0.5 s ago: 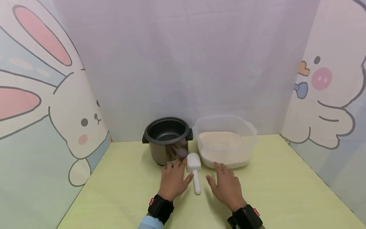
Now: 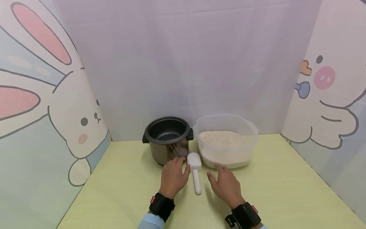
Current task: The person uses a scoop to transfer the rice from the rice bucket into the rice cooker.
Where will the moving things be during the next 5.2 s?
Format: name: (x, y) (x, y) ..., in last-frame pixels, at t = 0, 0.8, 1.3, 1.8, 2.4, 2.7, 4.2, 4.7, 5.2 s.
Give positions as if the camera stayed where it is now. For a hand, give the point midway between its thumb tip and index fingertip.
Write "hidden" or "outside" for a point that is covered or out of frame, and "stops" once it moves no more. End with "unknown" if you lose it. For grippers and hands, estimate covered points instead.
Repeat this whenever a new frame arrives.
white plastic rice scoop: (195, 168) (195, 168) (195, 168) (195, 166) (197, 164) (196, 166) (190, 167) (195, 145) (209, 128)
left hand: (189, 162) (164, 142) (152, 138) (145, 138) (146, 135) (147, 134) stops
right hand: (214, 169) (210, 172) (202, 178) (198, 180) (204, 180) (205, 181) (200, 175) (204, 159) (215, 143)

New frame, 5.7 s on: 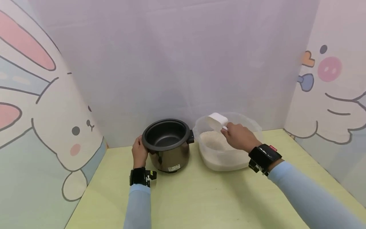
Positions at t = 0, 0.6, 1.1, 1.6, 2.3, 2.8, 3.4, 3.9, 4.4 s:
white plastic rice scoop: (219, 122) (228, 129) (237, 129) (236, 132) (232, 137) (226, 139) (219, 141) (213, 141) (211, 138)
right hand: (227, 134) (235, 137) (244, 135) (245, 138) (238, 142) unknown

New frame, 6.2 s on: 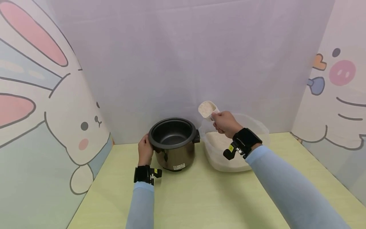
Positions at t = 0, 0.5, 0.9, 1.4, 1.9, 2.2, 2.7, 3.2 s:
white plastic rice scoop: (209, 111) (196, 109) (193, 109) stops
right hand: (213, 117) (204, 117) (201, 118) (198, 118) stops

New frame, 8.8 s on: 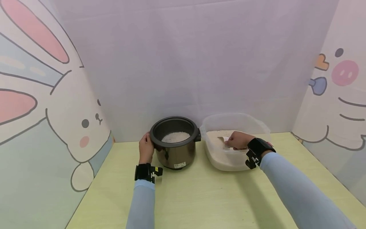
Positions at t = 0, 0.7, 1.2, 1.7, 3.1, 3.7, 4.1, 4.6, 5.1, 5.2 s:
white plastic rice scoop: (224, 141) (218, 139) (222, 132) (226, 124) (197, 106) (195, 105) (192, 104) stops
right hand: (232, 146) (228, 142) (231, 136) (233, 128) (205, 113) (203, 113) (200, 113) (201, 114) stops

